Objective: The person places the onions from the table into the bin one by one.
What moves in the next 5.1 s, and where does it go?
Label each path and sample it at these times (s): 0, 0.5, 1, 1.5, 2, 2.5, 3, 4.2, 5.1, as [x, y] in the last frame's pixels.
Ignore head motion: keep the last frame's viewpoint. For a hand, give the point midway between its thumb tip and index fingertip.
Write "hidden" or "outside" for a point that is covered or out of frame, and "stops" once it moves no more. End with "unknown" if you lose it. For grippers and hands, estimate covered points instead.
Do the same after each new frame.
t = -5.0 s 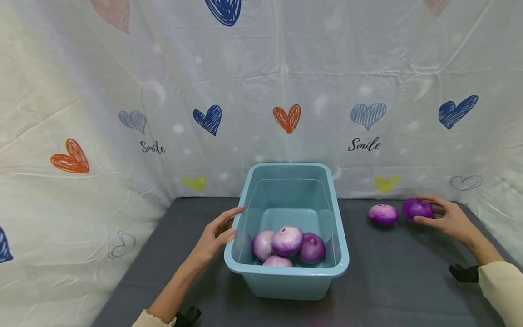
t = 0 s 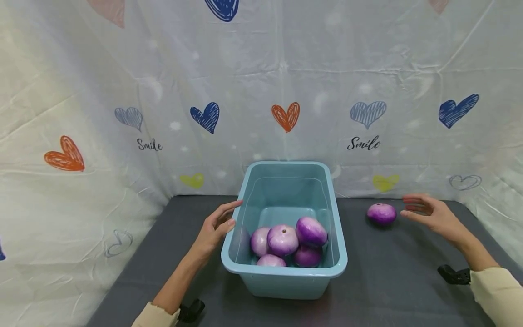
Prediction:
light purple onion: [382, 213] [382, 213] [382, 213] [381, 213] [381, 212] [390, 201] [381, 191] [326, 184] [313, 174]
right hand: [383, 203] [370, 205] [368, 206] [361, 208] [361, 208] [370, 196] [363, 187] [310, 181] [297, 172]

